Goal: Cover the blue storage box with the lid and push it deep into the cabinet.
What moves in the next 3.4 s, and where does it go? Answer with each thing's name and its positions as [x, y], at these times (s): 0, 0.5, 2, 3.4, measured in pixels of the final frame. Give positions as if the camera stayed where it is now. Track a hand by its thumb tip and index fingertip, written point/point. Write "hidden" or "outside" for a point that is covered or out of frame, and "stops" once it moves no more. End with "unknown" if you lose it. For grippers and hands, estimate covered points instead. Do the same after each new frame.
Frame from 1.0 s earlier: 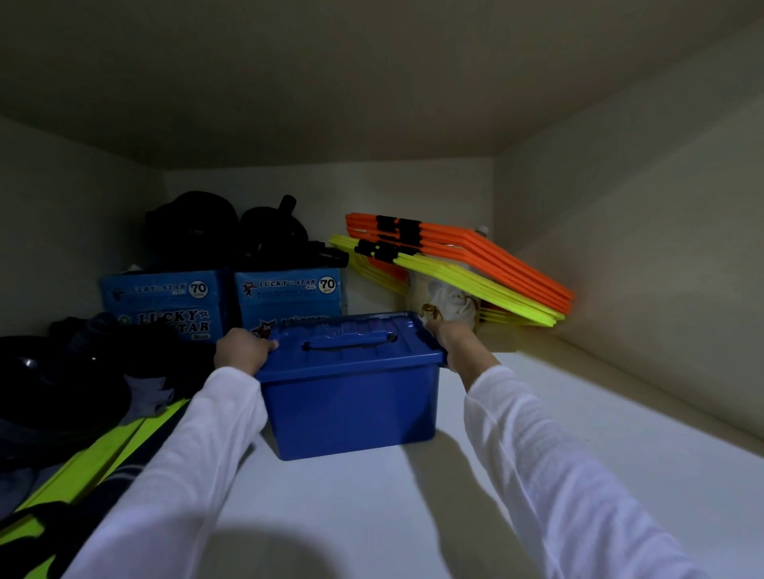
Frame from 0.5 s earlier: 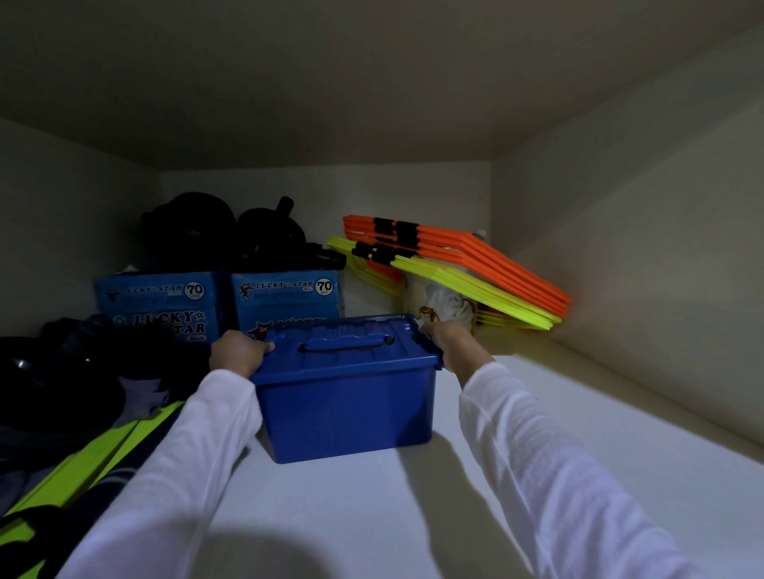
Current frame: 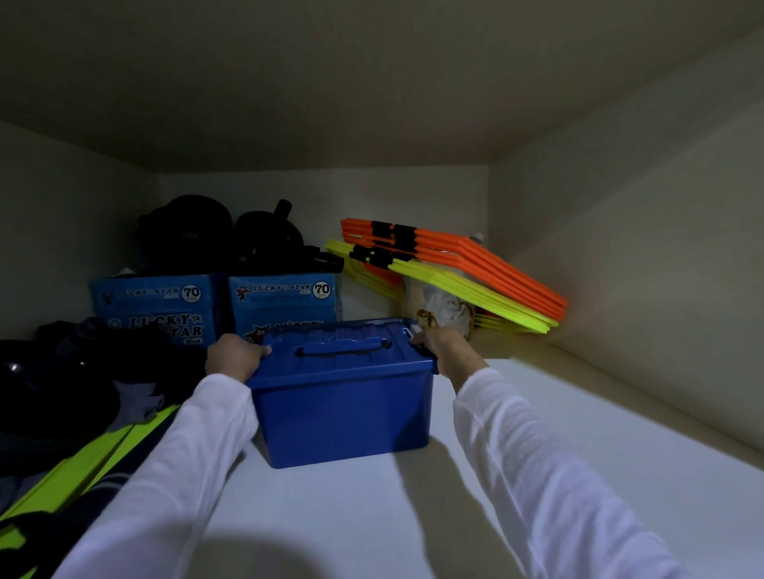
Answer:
left hand: [269, 350]/[255, 365] [271, 347]/[247, 362] [262, 336]/[253, 362] [270, 353]/[248, 361]

